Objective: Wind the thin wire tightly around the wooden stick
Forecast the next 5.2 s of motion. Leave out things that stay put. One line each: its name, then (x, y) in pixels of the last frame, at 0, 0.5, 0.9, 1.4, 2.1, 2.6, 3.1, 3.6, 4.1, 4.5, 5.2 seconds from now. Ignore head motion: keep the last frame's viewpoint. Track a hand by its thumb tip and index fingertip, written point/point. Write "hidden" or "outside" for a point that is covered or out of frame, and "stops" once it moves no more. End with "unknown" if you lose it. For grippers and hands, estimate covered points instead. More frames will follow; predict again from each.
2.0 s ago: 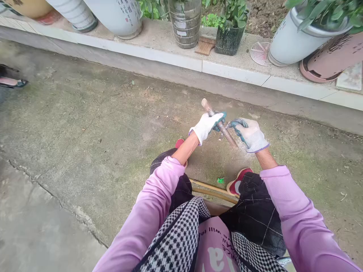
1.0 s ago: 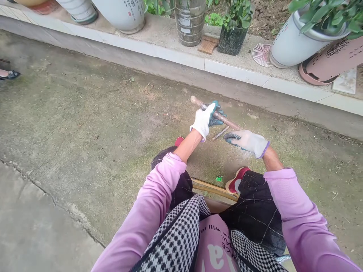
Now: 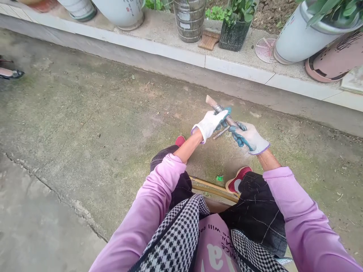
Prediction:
thick wooden stick wrapped with wire: (227, 118) (229, 117) (231, 121) (231, 120) (232, 124) (239, 121) (244, 139) (245, 133) (247, 128) (239, 150) (242, 140)
left hand: (231, 109)/(225, 117) (232, 112)/(231, 118) (236, 115)/(234, 120) (234, 113)/(233, 117) (232, 115)/(232, 119) (227, 126)/(224, 129) (228, 132)/(230, 132) (223, 137)/(225, 139) (231, 138)/(232, 138) (227, 137)/(229, 137) (224, 135)/(225, 137)
right hand: (223, 129)/(232, 131) (226, 128)/(230, 132) (233, 125)/(229, 132) (226, 129)/(232, 129) (232, 126)/(228, 130) (237, 127)/(237, 125) (245, 152)/(240, 143) unknown

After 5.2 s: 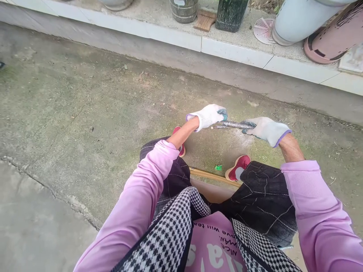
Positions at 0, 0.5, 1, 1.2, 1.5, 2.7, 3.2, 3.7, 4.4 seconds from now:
thick wooden stick wrapped with wire: (239, 125) (241, 121) (240, 113) (240, 114) (233, 136) (246, 109) (236, 133) (242, 114) (245, 107)
thin stick spool of wire: (219, 127) (219, 127) (219, 127) (219, 127) (219, 127) (217, 139) (211, 140) (207, 135) (205, 138)
left hand: (221, 119)/(222, 121) (229, 121)/(232, 121) (228, 124)/(230, 125) (228, 123)/(227, 125) (224, 121)/(224, 123) (231, 123)/(232, 124) (223, 119)/(223, 121) (227, 122)/(227, 125) (230, 119)/(231, 122)
right hand: (244, 133)/(242, 132) (244, 132)/(240, 126) (236, 120)/(236, 117) (242, 121)/(240, 117) (241, 141)/(239, 140) (240, 120)/(240, 117) (240, 140)/(240, 139) (242, 121)/(241, 118) (237, 117)/(240, 113)

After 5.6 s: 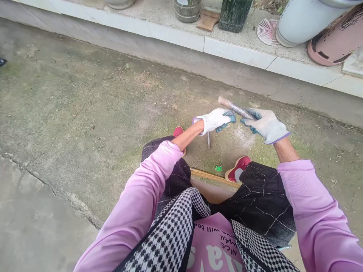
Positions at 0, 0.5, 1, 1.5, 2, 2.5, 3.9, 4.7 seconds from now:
thick wooden stick wrapped with wire: (243, 113) (239, 111) (239, 105) (231, 108) (237, 110) (235, 133) (242, 117) (219, 106)
left hand: (231, 121)/(234, 123) (232, 115)/(234, 120) (237, 107)/(235, 110) (234, 104)/(229, 106) (227, 119)/(226, 124) (229, 124)/(232, 124) unknown
right hand: (239, 122)/(239, 119) (241, 118)/(238, 114) (238, 113)/(238, 106) (232, 118)/(227, 107) (239, 117)/(237, 107) (240, 143)/(232, 136) (241, 131)/(242, 126) (230, 109)/(226, 101)

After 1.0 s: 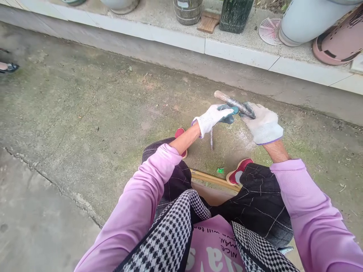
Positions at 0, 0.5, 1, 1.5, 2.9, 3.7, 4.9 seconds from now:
thick wooden stick wrapped with wire: (241, 107) (232, 110) (239, 112) (236, 136) (243, 119) (220, 108) (209, 137)
thin stick spool of wire: (212, 138) (214, 136) (206, 144) (215, 142) hidden hidden (226, 148)
left hand: (238, 110)/(236, 112) (235, 106)/(230, 108) (228, 121)/(228, 127) (230, 126)/(233, 126) unknown
right hand: (240, 115)/(240, 107) (233, 121)/(228, 109) (241, 119)/(239, 108) (242, 147)/(234, 138) (242, 134)/(244, 128) (231, 111)/(227, 103) (224, 130)/(226, 132)

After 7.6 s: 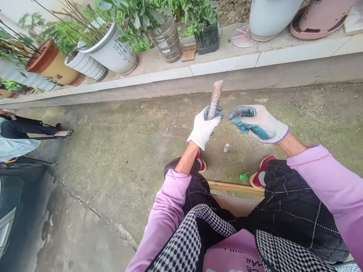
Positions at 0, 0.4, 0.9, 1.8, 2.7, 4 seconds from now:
thick wooden stick wrapped with wire: (212, 112) (214, 112) (215, 115) (226, 145) (223, 148) (220, 161)
thin stick spool of wire: (227, 147) (231, 143) (231, 147) hidden (230, 152) (233, 181)
left hand: (222, 116)/(220, 110) (226, 117)/(224, 112) (226, 121)/(223, 116) (225, 152)/(223, 149) (219, 152)/(220, 151) (228, 170)/(224, 169)
right hand: (228, 121)/(231, 118) (227, 119)/(229, 120) (229, 124)/(232, 126) (236, 128)/(239, 129) (231, 136)/(231, 139) (226, 166)/(225, 160)

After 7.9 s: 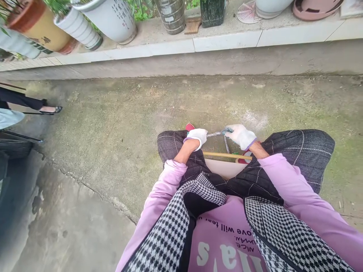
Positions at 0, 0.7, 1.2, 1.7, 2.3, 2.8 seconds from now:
thick wooden stick wrapped with wire: (209, 135) (208, 129) (207, 125) (217, 123) (230, 115) (223, 117)
right hand: (225, 132)/(223, 135) (230, 126)/(227, 129) (224, 131)/(221, 132) (243, 115)/(237, 111) (232, 124)/(235, 122) (225, 128)/(229, 127)

